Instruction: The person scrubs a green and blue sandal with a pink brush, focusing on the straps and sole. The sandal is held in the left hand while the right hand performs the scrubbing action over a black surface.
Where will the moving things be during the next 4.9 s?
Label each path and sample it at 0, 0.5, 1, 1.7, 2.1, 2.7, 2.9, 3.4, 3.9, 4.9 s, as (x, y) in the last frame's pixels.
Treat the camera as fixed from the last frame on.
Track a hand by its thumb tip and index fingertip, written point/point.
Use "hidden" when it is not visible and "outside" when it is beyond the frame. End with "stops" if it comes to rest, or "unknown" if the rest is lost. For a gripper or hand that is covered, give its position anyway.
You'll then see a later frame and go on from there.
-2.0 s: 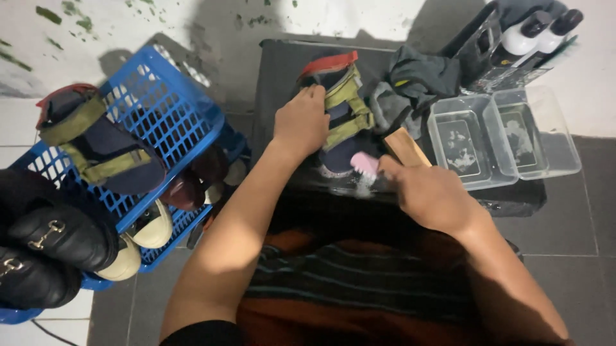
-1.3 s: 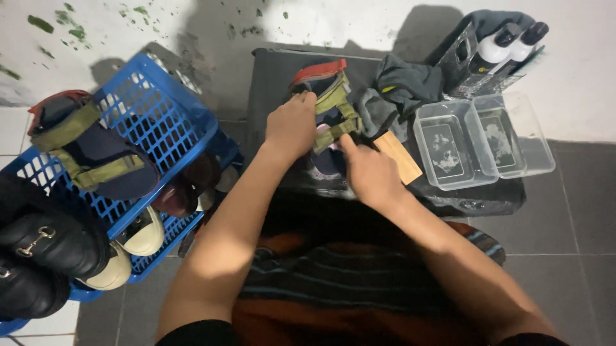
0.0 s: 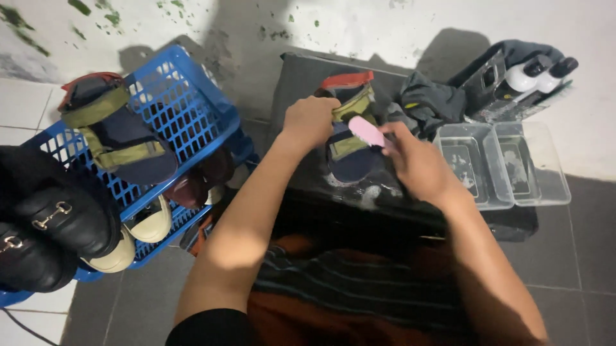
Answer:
pink scrubbing brush: (371, 134) (349, 129) (354, 129) (361, 128) (362, 127) (360, 126) (349, 135) (346, 137) (358, 127) (349, 135)
right hand: (389, 152)/(382, 133) (365, 130)/(355, 131) (379, 128)/(365, 129) (381, 132)/(372, 131) (380, 132)/(368, 131) (383, 127)/(371, 128) (370, 137)/(360, 138) (362, 138)/(352, 142) (386, 132)/(370, 131) (368, 138)/(360, 142)

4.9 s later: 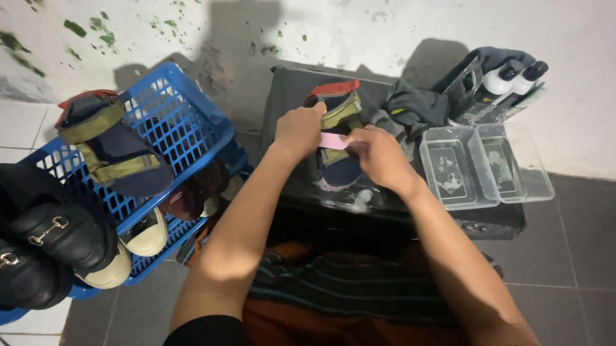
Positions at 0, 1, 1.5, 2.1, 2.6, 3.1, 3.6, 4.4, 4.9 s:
pink scrubbing brush: (336, 141) (352, 131) (362, 148) (369, 156) (362, 169) (370, 155) (376, 155) (366, 169) (361, 166)
right hand: (355, 144)/(347, 147) (378, 133)/(365, 129) (380, 153)/(370, 151) (388, 158)/(379, 156) (379, 168)/(369, 169) (389, 159)/(382, 161) (397, 158)/(390, 158) (391, 180)/(380, 168) (385, 174)/(377, 171)

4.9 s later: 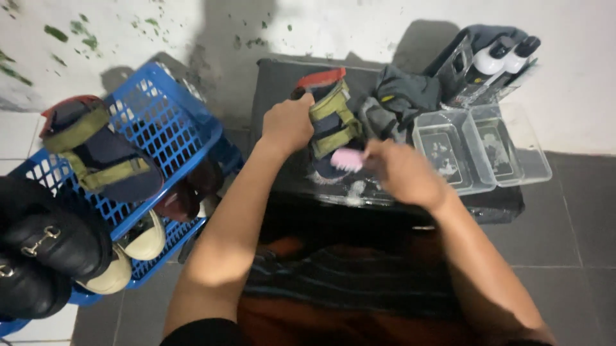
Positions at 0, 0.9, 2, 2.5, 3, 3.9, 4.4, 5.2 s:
right hand: (377, 166)/(369, 164) (360, 173)/(358, 169) (360, 160)/(359, 153) (380, 167)/(376, 156) (375, 174)/(370, 166) (375, 186)/(368, 169) (371, 189)/(361, 183) (380, 175)/(369, 167)

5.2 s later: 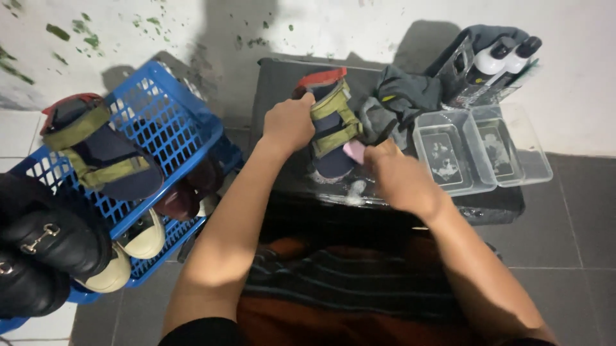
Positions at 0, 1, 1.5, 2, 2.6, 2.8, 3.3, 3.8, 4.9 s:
pink scrubbing brush: (357, 152) (344, 163) (354, 155) (357, 150) (357, 150) (342, 167) (339, 169) (355, 151) (350, 157)
right hand: (381, 173)/(370, 165) (367, 185)/(358, 177) (379, 178)/(367, 166) (384, 176)/(369, 162) (386, 175)/(372, 163) (370, 192)/(359, 182) (373, 190)/(359, 187) (381, 170)/(369, 163) (376, 175)/(366, 167)

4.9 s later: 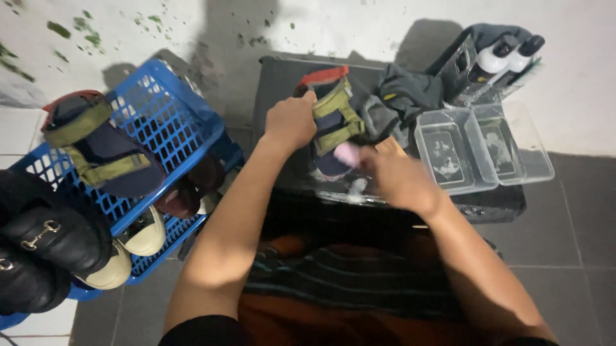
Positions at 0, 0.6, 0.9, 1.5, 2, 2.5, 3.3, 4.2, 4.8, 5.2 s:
pink scrubbing brush: (350, 156) (347, 159) (351, 156) (347, 159) (340, 170) (354, 152) (349, 158) (351, 155) (344, 164) (357, 149)
right hand: (377, 174)/(367, 166) (368, 174)/(360, 172) (373, 173)/(367, 171) (375, 181)/(362, 172) (364, 180)/(348, 175) (378, 173)/(366, 161) (376, 186)/(366, 176) (378, 178)/(363, 168) (375, 183)/(360, 172) (382, 164)/(373, 156)

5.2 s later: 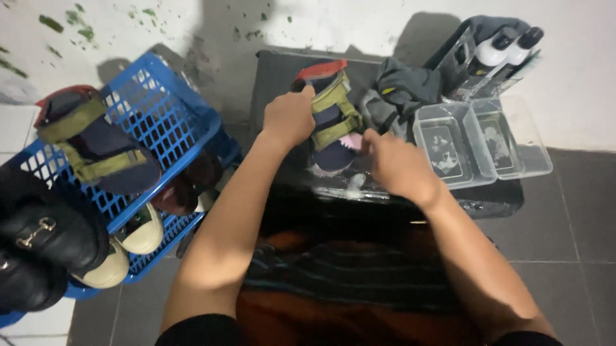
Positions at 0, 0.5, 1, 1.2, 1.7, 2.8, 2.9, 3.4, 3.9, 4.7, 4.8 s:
pink scrubbing brush: (354, 142) (349, 144) (340, 149) (347, 141) (353, 141) (363, 157) (358, 157) (347, 155) (358, 154) (343, 168) (354, 162)
left hand: (302, 109)/(306, 102) (304, 110)/(305, 102) (306, 108)/(306, 99) (306, 107)/(307, 98) (308, 109)/(306, 98) (328, 125)/(312, 95) (329, 126)/(313, 96) (322, 114)/(310, 100) (320, 115)/(317, 102) (311, 111)/(312, 100) (312, 111)/(313, 99)
right hand: (379, 157)/(370, 149) (368, 158)/(356, 153) (363, 169)/(345, 163) (360, 156)/(346, 152) (377, 155)/(361, 150) (375, 173)/(379, 157) (371, 172)/(373, 165) (360, 171)/(359, 160) (369, 167)/(371, 158) (355, 187)/(358, 182) (366, 177)/(370, 175)

